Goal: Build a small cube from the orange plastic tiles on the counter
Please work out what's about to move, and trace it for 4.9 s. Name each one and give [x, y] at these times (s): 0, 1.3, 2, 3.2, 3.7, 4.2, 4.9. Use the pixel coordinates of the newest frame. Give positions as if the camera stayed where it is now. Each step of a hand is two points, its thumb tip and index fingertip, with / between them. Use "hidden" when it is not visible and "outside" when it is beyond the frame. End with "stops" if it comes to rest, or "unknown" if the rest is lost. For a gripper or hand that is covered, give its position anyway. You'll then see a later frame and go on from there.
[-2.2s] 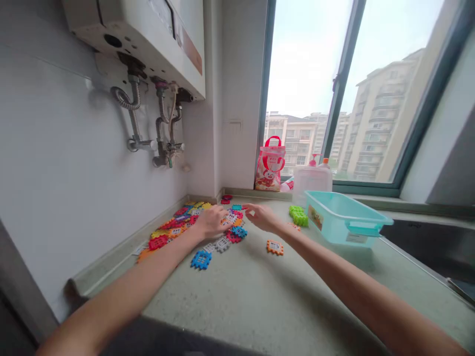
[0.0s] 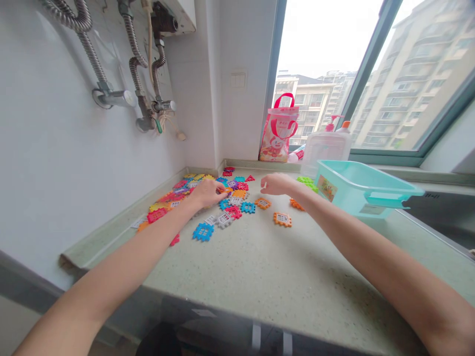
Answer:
plain orange tile: [240, 195] [240, 195] [263, 201] stops
left hand: [226, 193]/[226, 193] [241, 206]/[240, 198] [237, 205]/[240, 195] unknown
right hand: [262, 193]/[260, 192] [246, 189]/[244, 185] [256, 196]/[259, 189] [246, 191]/[248, 188] [233, 201]/[228, 199] [287, 222]/[281, 217] [293, 219]/[283, 217]

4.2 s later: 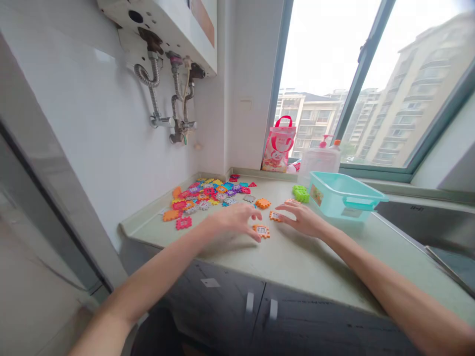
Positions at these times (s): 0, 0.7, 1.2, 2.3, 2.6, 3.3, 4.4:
orange tile with white window: [275, 216] [278, 217] [277, 214] [265, 224] stops
orange square tile: [171, 215] [172, 214] [259, 213] [264, 222] [265, 223] hidden hidden
left hand: [263, 243]/[262, 226] [174, 219]/[172, 211] [262, 224]/[257, 213] [259, 233]/[268, 210] [260, 234]/[268, 210] [220, 196]/[215, 194] [210, 195]/[202, 194]
right hand: [279, 217]/[275, 214] [283, 214]/[276, 213] [281, 216]/[274, 212] [268, 232]/[263, 221] [269, 238]/[266, 220] [272, 233]/[267, 224] [272, 232]/[267, 225]

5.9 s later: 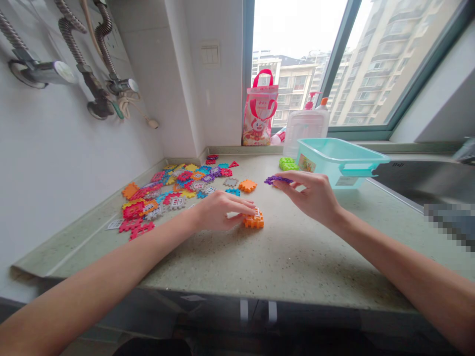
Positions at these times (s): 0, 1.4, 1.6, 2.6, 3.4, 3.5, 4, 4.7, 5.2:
orange tile with arched opening: [253, 217] [240, 229] [240, 229] [240, 229] [249, 224] [244, 228] [234, 261] stops
white window insert: [254, 212] [222, 245] [215, 242] [248, 221] [262, 200] [264, 199] [237, 256] stops
left hand: [243, 218]/[257, 219] [222, 263]/[224, 245] [224, 255]/[219, 238] [247, 218]/[250, 200] [252, 237]/[233, 229] [244, 238]/[229, 233] [238, 276]/[228, 249] [236, 274]/[231, 253] [236, 273]/[234, 253]
right hand: [276, 182]/[271, 180] [254, 210]/[243, 204] [260, 207]/[248, 201] [251, 228]/[246, 222] [261, 206]/[262, 199] [261, 206]/[263, 198] [239, 264]/[240, 247] [238, 263]/[232, 264] [242, 252]/[235, 258]

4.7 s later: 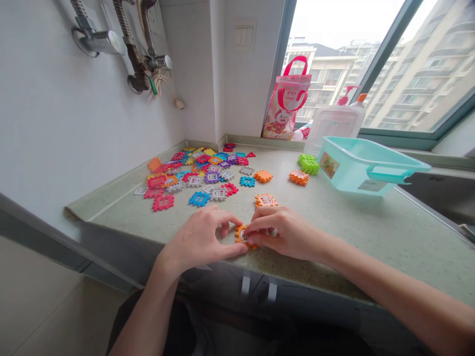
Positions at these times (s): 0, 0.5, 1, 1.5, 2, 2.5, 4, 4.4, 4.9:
right hand: [248, 239]/[243, 240] [253, 231]/[246, 235] [250, 240]/[246, 243] [248, 239]/[255, 241] [257, 242]/[251, 246] [257, 238]/[260, 242] [262, 240]/[242, 245] [249, 239]/[243, 244] [254, 229]/[244, 233]

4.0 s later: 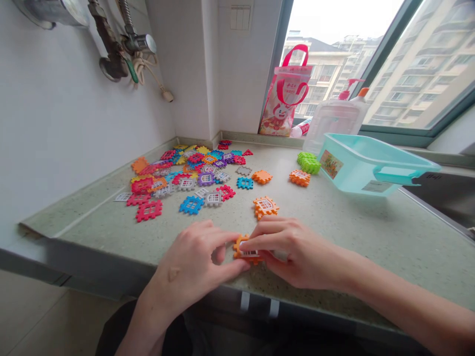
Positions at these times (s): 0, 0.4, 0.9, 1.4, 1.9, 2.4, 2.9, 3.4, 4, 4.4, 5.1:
orange tile with arched opening: [247, 250] [245, 249] [249, 251] [253, 242] [250, 226] [265, 238] [258, 269] [247, 245] [245, 244] stops
white window insert: [249, 251] [244, 246] [249, 249] [250, 239] [251, 229] [261, 217] [256, 246] [257, 233] [249, 245] [248, 247] [246, 248]
left hand: [243, 263]/[242, 247] [245, 265]/[242, 250] [245, 264]/[242, 247] [240, 241]/[245, 239] [248, 228]/[243, 227] [249, 244]/[259, 243] [240, 279]/[247, 255] [248, 265]/[241, 235] [250, 261]/[234, 242] [248, 259]/[235, 243] [247, 257]/[243, 240]
right hand: [264, 256]/[242, 263] [249, 255]/[243, 263] [255, 243]/[244, 248] [259, 247]/[239, 242] [257, 232]/[248, 230] [268, 219]/[257, 223] [257, 246]/[248, 246] [256, 238]/[257, 238] [254, 251]/[251, 247] [254, 251]/[253, 254] [248, 247]/[253, 255]

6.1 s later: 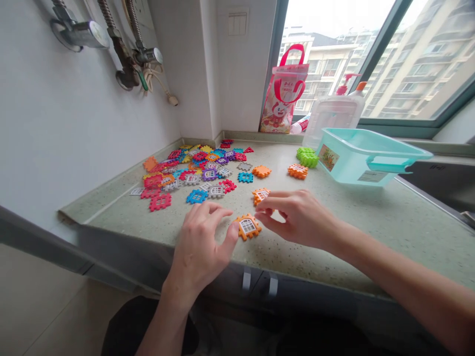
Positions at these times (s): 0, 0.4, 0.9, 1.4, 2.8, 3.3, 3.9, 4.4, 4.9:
orange tile with white window: [261, 197] [261, 197] [261, 197] [262, 199] [314, 181] [314, 181] [314, 181] [312, 175] [283, 151]
orange tile with arched opening: [248, 226] [256, 229] [266, 195] [262, 195] hidden hidden hidden hidden hidden
white window insert: [248, 225] [256, 228] [267, 194] [263, 194] hidden hidden hidden hidden hidden
stack of orange window tiles: [298, 171] [298, 171] [298, 171] [298, 171] [298, 171] [278, 154] [270, 143] stops
left hand: [237, 224]/[237, 216] [240, 232]/[243, 218] [263, 263]/[243, 198] [251, 221]/[266, 178] [253, 221]/[270, 194] [252, 233]/[271, 204] [249, 234]/[267, 208] [254, 231]/[271, 208] [253, 230]/[270, 208]
right hand: [256, 218]/[258, 221] [258, 231]/[251, 222] [266, 200]/[255, 187] [265, 212]/[252, 184] [302, 176]/[298, 161] [280, 160]/[282, 153] [277, 141]/[283, 137] [310, 182]/[314, 170] [274, 154]/[281, 153]

